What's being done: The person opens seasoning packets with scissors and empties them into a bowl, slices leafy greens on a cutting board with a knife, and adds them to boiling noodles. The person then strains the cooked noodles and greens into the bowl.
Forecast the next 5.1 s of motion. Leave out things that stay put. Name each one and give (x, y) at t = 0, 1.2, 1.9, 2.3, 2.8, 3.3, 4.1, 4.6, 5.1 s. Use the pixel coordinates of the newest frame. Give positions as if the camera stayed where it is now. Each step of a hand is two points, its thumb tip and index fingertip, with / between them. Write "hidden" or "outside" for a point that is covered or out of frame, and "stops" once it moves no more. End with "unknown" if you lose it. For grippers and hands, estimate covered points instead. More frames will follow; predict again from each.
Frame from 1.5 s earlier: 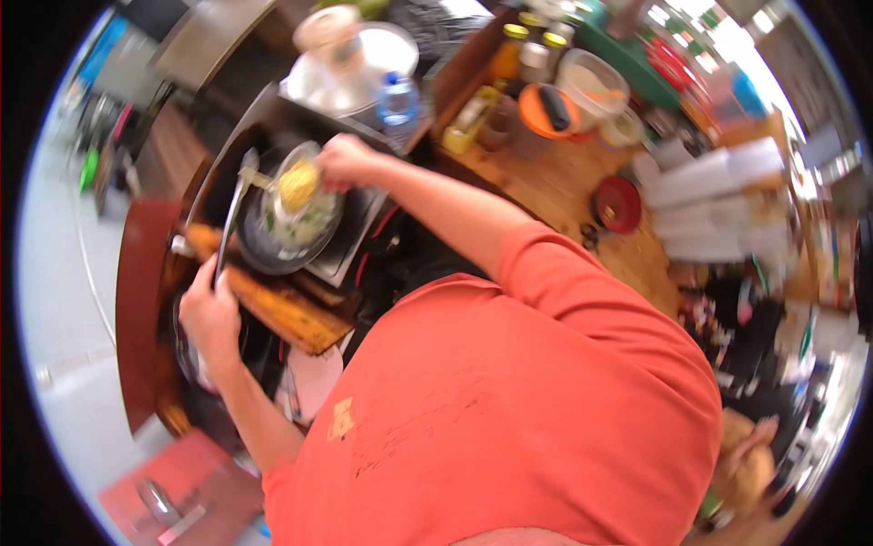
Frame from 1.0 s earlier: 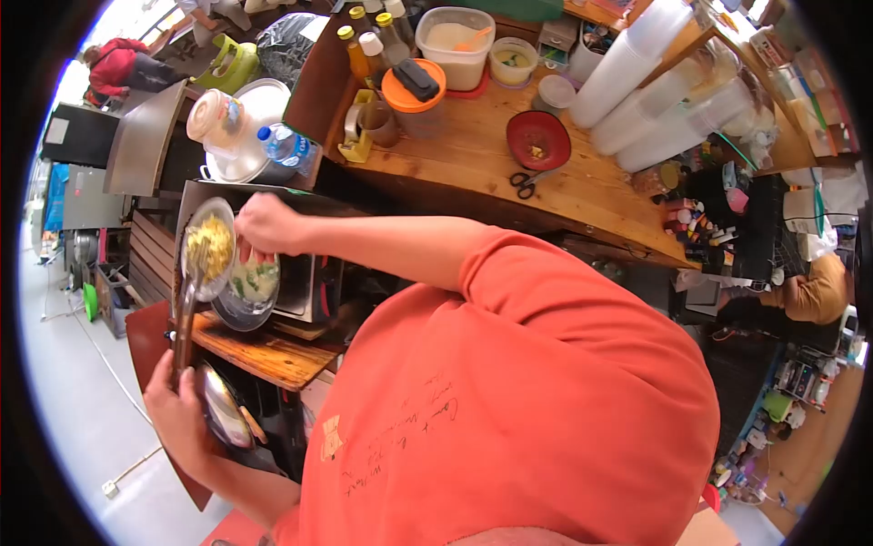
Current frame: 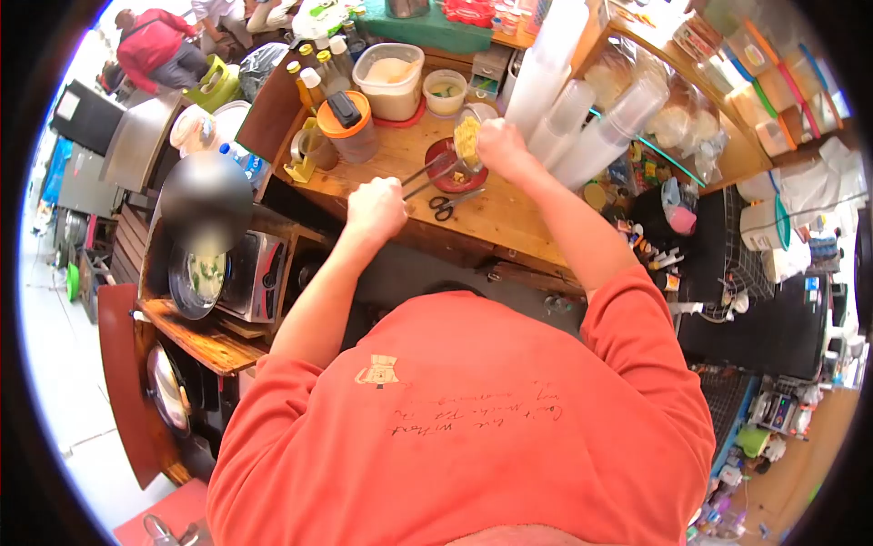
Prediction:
metal mesh strainer: (473, 135) (392, 132) (178, 284) (144, 358) (169, 326) (179, 247) (186, 248) (181, 283) (203, 252)
metal tongs: (428, 173) (136, 407) outside outside outside stops
left hand: (401, 204)/(391, 194) (156, 468)/(151, 472) outside (140, 524)/(133, 520) (158, 307)/(156, 307) (169, 258)/(170, 255) (173, 263)/(171, 258) (172, 290)/(168, 286) (191, 268)/(188, 269)
right hand: (483, 139)/(486, 140) (434, 134)/(430, 141) (189, 272)/(196, 281) (143, 336)/(155, 346) (161, 298)/(167, 297) (262, 252)/(270, 249) (385, 221)/(388, 228) (447, 183)/(449, 189) (457, 185)/(455, 186)

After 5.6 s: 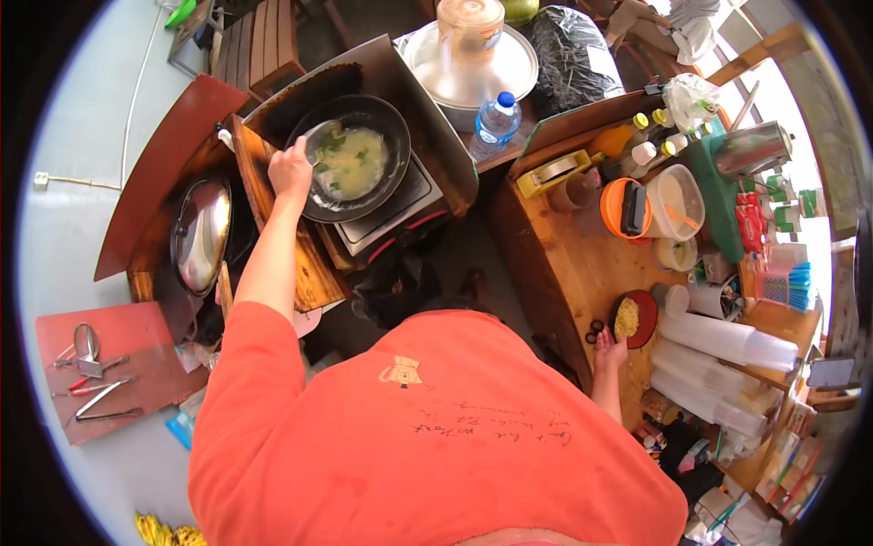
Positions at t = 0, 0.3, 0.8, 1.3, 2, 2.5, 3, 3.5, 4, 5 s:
metal mesh strainer: (325, 145) (339, 136) (366, 151) (316, 109) (316, 137) (301, 146) (334, 147) (325, 133) (320, 164) (364, 160)
red bowl: (633, 318) (629, 319) (614, 305) (547, 258) (392, 182) (379, 168) (370, 157) (368, 156) (410, 196) (457, 227)
left hand: (300, 153)/(304, 139) (309, 137)/(310, 129) (338, 157)/(337, 154) (279, 122)/(284, 117) (281, 148)/(284, 145) (265, 145)/(268, 145) (306, 152)/(308, 133) (295, 140)/(299, 122) (310, 169)/(307, 170) (337, 165)/(335, 163)
right hand: (620, 333)/(616, 327) (616, 339)/(611, 334) (609, 337)/(604, 335) (570, 294)/(562, 287) (430, 199)/(427, 204) (415, 183)/(412, 198) (388, 169)/(392, 188) (391, 169)/(393, 191) (442, 215)/(437, 221) (490, 249)/(482, 250)

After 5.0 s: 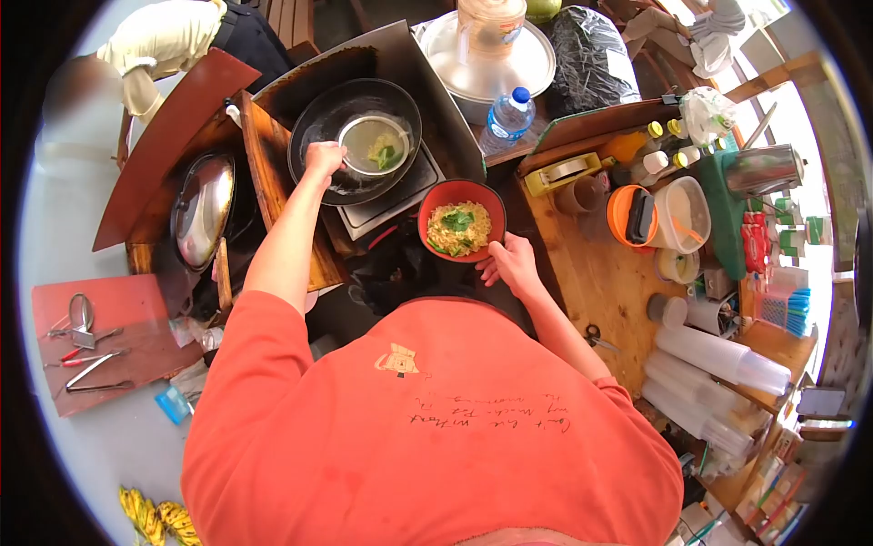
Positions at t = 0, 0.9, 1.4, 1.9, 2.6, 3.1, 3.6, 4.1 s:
metal mesh strainer: (372, 145) (371, 123) (317, 147) (335, 145) (348, 139) (327, 157) (365, 141) (345, 134)
red bowl: (461, 220) (476, 228) (471, 231) (480, 232) (476, 234) (481, 237) (486, 245) (440, 209)
left hand: (344, 148)/(343, 146) (341, 129)/(340, 128) (301, 145)/(296, 145) (311, 141)/(309, 140) (328, 137)/(325, 139) (302, 150)/(299, 150) (333, 149)/(335, 161) (310, 143)/(311, 158)
right hand: (493, 245)/(484, 245) (504, 255)/(495, 255) (501, 256)/(493, 257) (509, 257)/(499, 256) (506, 258)/(496, 257) (511, 260)/(501, 260) (515, 269)/(505, 267) (473, 230)/(468, 234)

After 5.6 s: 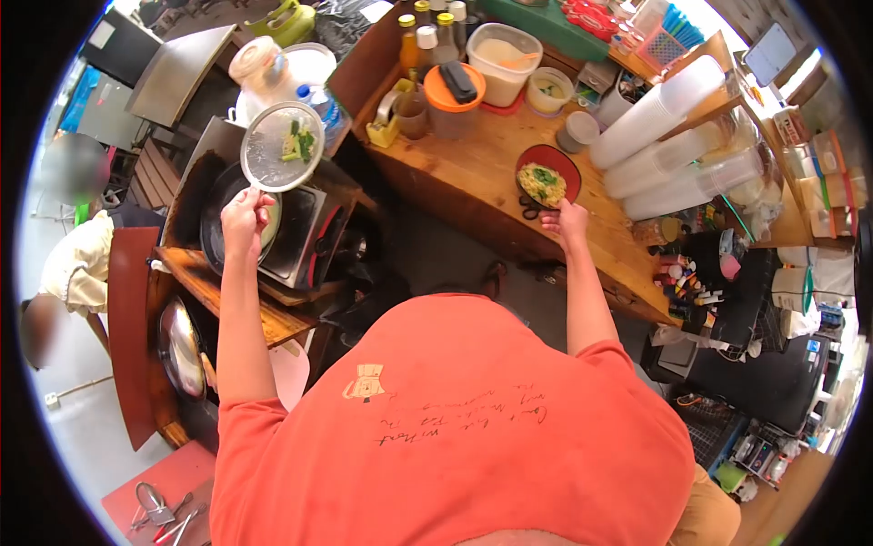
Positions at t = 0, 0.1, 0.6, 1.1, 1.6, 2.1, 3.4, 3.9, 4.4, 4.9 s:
metal mesh strainer: (282, 146) (333, 134) (518, 135) (532, 133) (522, 128) (566, 153) (571, 161) (579, 144) (509, 138) (259, 213)
left hand: (254, 186)/(263, 190) (298, 173)/(307, 178) (483, 146)/(487, 159) (501, 138)/(503, 154) (489, 136)/(491, 151) (533, 166)/(543, 157) (538, 164)/(548, 160) (543, 151)/(556, 146) (477, 145)/(479, 153) (238, 248)/(248, 249)
right hand: (560, 199)/(552, 204) (560, 188)/(553, 193) (572, 143)/(573, 140) (559, 145)/(559, 148) (572, 136)/(577, 136) (598, 227)/(600, 219) (630, 268)/(627, 265) (618, 284)/(633, 268) (604, 305)/(627, 275) (563, 303)/(569, 289)

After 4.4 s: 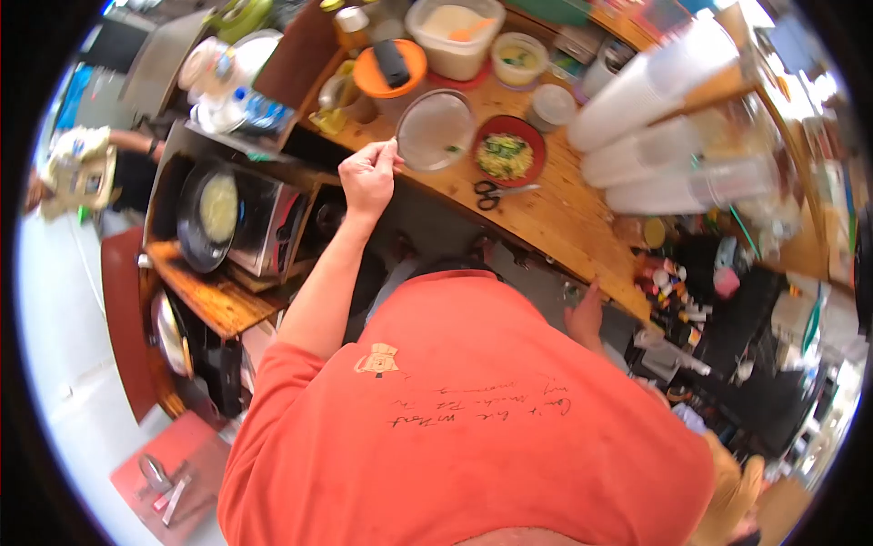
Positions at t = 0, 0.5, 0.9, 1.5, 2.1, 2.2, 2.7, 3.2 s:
metal mesh strainer: (435, 130) (203, 226) (203, 216) (184, 233) (206, 203) (199, 206) (212, 209) (394, 174)
left hand: (393, 143)/(399, 150) (189, 259)/(198, 259) (193, 234)/(197, 238) (174, 246)/(177, 250) (190, 227)/(196, 227) (184, 229)/(191, 230) (193, 227)/(198, 231) (340, 177)/(347, 187)
right hand: (570, 308)/(600, 277) (529, 297)/(539, 281) (455, 247)/(462, 246) (282, 239)/(291, 229) (281, 245)/(290, 234) (282, 244)/(290, 234) (340, 243)/(352, 240) (514, 326)/(520, 328)

